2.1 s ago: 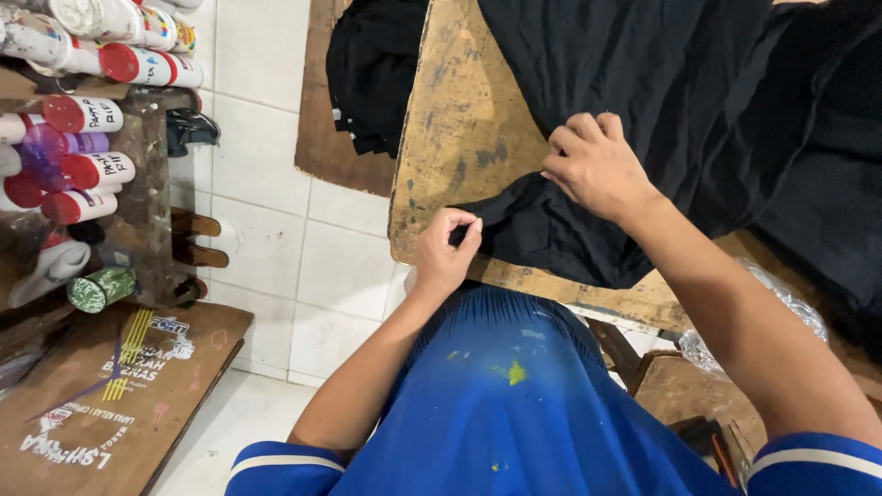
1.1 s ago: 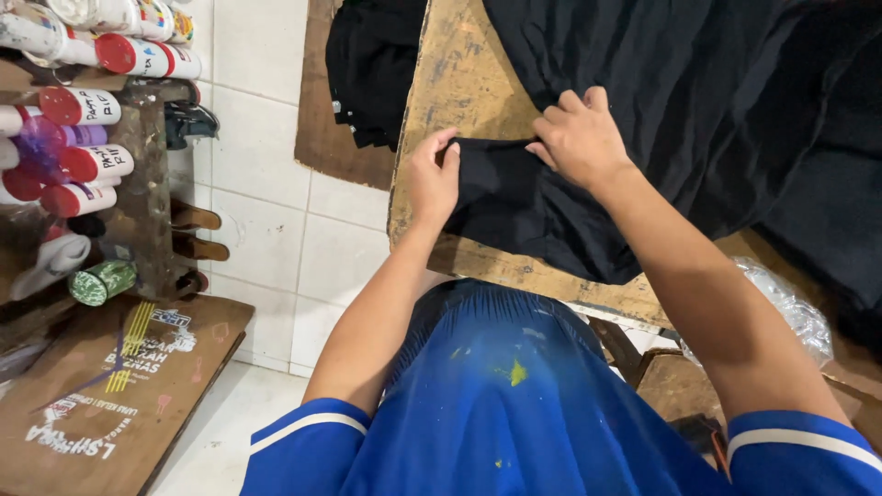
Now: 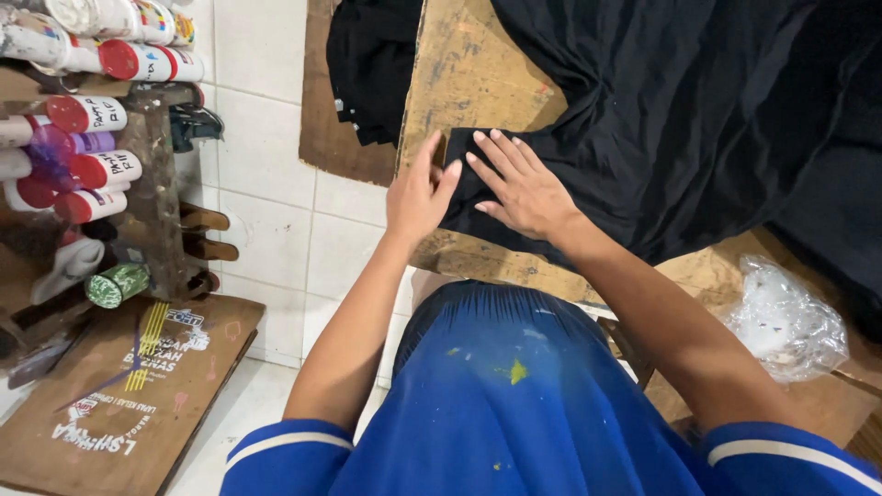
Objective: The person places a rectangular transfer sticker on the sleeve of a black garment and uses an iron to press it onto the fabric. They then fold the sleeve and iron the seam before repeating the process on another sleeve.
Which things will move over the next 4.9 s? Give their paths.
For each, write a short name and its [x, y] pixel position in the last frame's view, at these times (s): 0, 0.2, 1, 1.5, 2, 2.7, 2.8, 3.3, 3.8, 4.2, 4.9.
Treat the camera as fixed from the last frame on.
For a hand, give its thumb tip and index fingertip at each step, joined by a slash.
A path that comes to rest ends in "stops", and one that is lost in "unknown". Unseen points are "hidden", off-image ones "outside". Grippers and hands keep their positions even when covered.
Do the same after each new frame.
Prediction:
black T-shirt: [659, 117] [658, 119] [648, 153] [641, 160] [648, 163] stops
left hand: [459, 167]/[439, 135] [447, 214]/[427, 165] [434, 223]/[427, 191] [453, 225]/[457, 200] [530, 247]/[548, 207] [528, 241]/[552, 210] [529, 246]/[552, 211] [526, 266]/[553, 216] [523, 256]/[515, 245] [519, 263]/[514, 250] [506, 287]/[540, 270]
right hand: [474, 207]/[468, 156] [471, 212]/[461, 160] [547, 266]/[549, 252] [557, 278]/[550, 267] [560, 275]/[551, 265] [569, 272]/[558, 258] [567, 273]/[555, 259] [562, 282]/[562, 267] [572, 262]/[562, 251] [561, 273]/[559, 264] [557, 279]/[561, 275]

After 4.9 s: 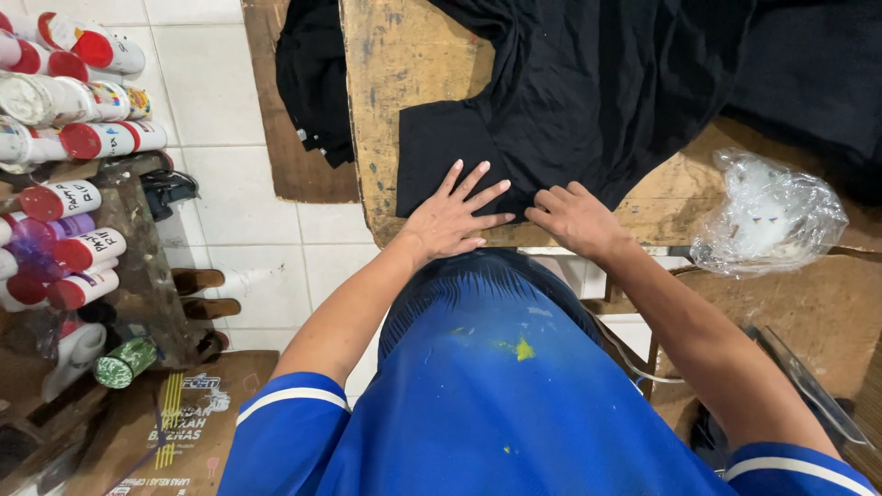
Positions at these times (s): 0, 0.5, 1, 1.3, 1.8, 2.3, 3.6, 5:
black and orange clothes iron: [791, 380] [791, 380] [791, 380] [791, 380] [791, 380] [791, 380] [806, 376] [422, 187]
left hand: [486, 242]/[515, 215] [485, 195]/[492, 150] [479, 174]/[477, 122] [480, 175]/[476, 123] [488, 176]/[484, 119] [498, 255]/[518, 204] [458, 288]/[445, 259] [394, 243]/[393, 197]
right hand: [535, 220]/[538, 217] [502, 233]/[494, 198] [492, 226]/[492, 175] [476, 169]/[470, 115] [531, 173]/[539, 131] [577, 337]/[585, 325] [810, 377]/[820, 395] [425, 212]/[456, 216]

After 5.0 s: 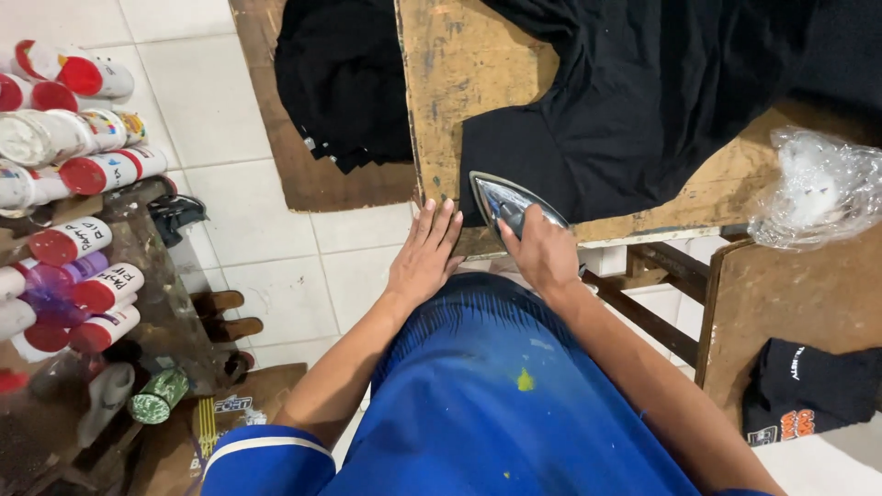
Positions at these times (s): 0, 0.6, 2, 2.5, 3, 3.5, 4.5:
black and orange clothes iron: [515, 209] [516, 218] [819, 339] [821, 322] [812, 322] stops
left hand: [464, 259]/[463, 215] [465, 259]/[461, 215] [574, 280]/[567, 257] [605, 263]/[598, 243] [657, 242]/[654, 222] [664, 251]/[656, 229] [604, 277]/[599, 282]
right hand: [501, 228]/[530, 228] [499, 232]/[529, 234] [839, 380]/[823, 368] [834, 359]/[820, 351] [815, 234]/[811, 229] [789, 207]/[781, 210] [652, 268]/[638, 266]

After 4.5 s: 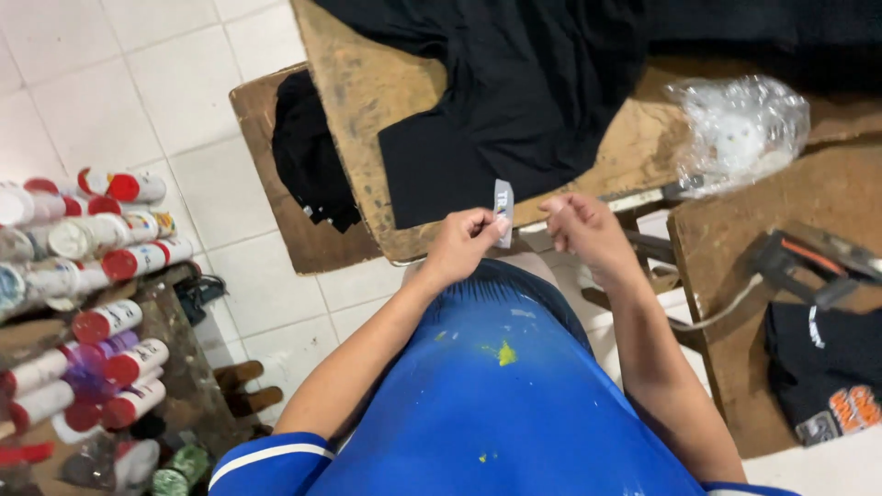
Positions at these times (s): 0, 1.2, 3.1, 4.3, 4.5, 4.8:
black T-shirt: [517, 76] [518, 81] [553, 9] [553, 16] [555, 14] [568, 13]
rectangular transfer sticker: [503, 212] [638, 151] [629, 150] stops
left hand: [507, 224]/[506, 231] [398, 206]/[390, 199] [354, 131]/[354, 110] [405, 189]/[391, 165] [410, 183]/[399, 156] [462, 169]/[436, 113]
right hand: [547, 205]/[540, 210] [650, 152]/[660, 148] outside [549, 57]/[560, 35] [544, 52]/[550, 28] [555, 52]/outside

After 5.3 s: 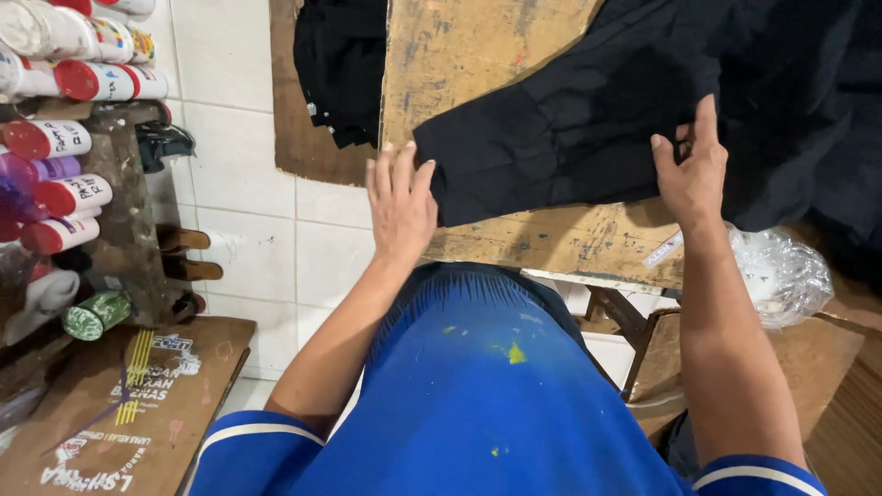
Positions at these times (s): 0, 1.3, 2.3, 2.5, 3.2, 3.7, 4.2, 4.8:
black T-shirt: [682, 96] [669, 92] [663, 102] [666, 105] [656, 97] [664, 100] [667, 104] [663, 115]
left hand: [425, 190]/[432, 166] [477, 196]/[471, 145] [464, 219]/[435, 146] [441, 200]/[418, 159] [429, 197]/[434, 186] [445, 215]/[442, 185] [447, 217]/[435, 181] [448, 229]/[446, 186]
right hand: [661, 138]/[704, 89] [484, 191]/[477, 152] [467, 207]/[454, 165] [470, 206]/[463, 167] [495, 177]/[501, 172] [466, 198]/[470, 177] [463, 201]/[459, 164] [453, 209]/[446, 167]

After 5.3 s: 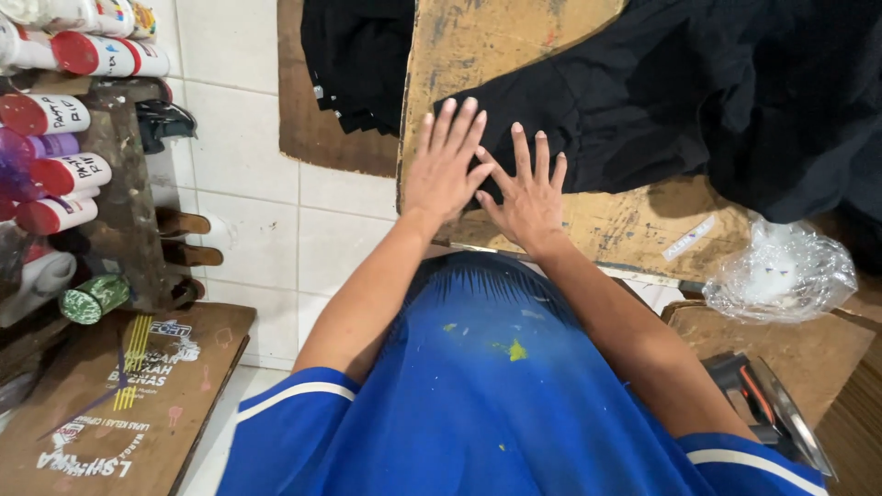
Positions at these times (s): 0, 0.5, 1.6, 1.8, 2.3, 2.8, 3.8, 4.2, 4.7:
rectangular transfer sticker: [689, 237] [689, 237] [689, 237] [689, 237] [689, 237] [696, 234] [573, 197] [499, 148] [492, 148]
left hand: [495, 166]/[485, 115] [472, 181]/[437, 112] [469, 209]/[472, 154] [460, 215]/[452, 158] [379, 250]/[353, 235] [487, 292]/[471, 269] [467, 222]/[466, 206] [480, 214]/[479, 177] [493, 195]/[476, 139]
right hand: [483, 194]/[479, 150] [479, 196]/[478, 148] [480, 203]/[484, 151] [516, 235]/[533, 189] [594, 322]/[602, 310] [674, 253]/[692, 252] [571, 216]/[577, 212] [504, 167]/[512, 159] [502, 165]/[508, 164]

